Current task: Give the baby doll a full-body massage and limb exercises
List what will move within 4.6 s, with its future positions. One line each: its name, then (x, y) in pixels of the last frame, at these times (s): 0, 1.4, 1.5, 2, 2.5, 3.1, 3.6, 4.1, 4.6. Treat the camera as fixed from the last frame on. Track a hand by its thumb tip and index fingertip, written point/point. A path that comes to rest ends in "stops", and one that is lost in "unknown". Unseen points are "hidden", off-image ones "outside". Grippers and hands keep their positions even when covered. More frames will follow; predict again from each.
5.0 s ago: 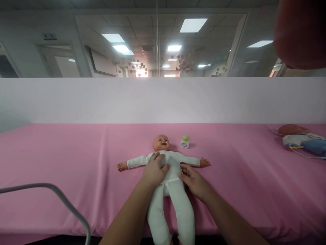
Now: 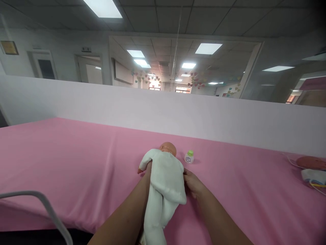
baby doll in white bodysuit: (165, 180) (167, 184) (167, 183) (170, 182) (170, 185) stops
right hand: (175, 177)/(173, 169) (191, 200)/(190, 194) (188, 213)/(185, 206) (178, 209)/(177, 195) (184, 216)/(183, 203) (174, 228)/(173, 199) (173, 214)/(172, 190) (172, 210)/(170, 189) (167, 202)/(167, 182)

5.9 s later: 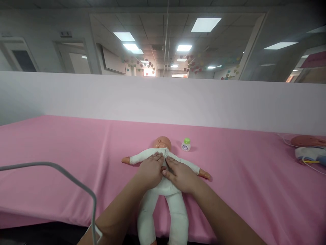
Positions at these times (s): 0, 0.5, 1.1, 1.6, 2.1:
left hand: (164, 167)/(165, 157) (162, 161)/(163, 152) (164, 158)/(164, 152) (161, 159)/(162, 151) (148, 159)/(150, 164)
right hand: (163, 171)/(165, 156) (165, 164)/(166, 152) (164, 162)/(166, 150) (164, 162)/(165, 152) (165, 166)/(171, 156)

